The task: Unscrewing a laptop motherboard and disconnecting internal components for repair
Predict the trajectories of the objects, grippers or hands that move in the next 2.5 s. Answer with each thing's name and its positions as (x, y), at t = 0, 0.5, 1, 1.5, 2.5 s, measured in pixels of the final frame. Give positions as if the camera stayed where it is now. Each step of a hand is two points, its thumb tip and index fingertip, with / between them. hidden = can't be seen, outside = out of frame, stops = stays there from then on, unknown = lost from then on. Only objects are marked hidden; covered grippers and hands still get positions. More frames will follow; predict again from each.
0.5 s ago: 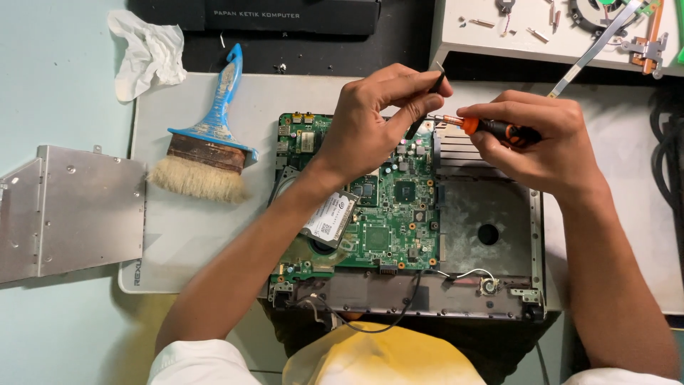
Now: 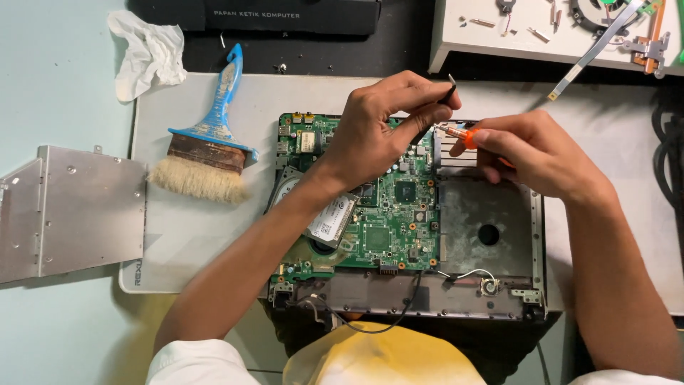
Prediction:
black tweezers: (433, 112) (430, 115) (433, 102) (424, 110) (419, 108)
left hand: (445, 117)/(459, 97) (444, 116)/(456, 97) (443, 113)/(451, 88) (441, 109)/(446, 89) (435, 105)/(439, 83)
right hand: (487, 135)/(467, 153) (464, 148)/(465, 127) (456, 143)/(457, 125) (474, 136)/(456, 132) (462, 143)/(452, 126)

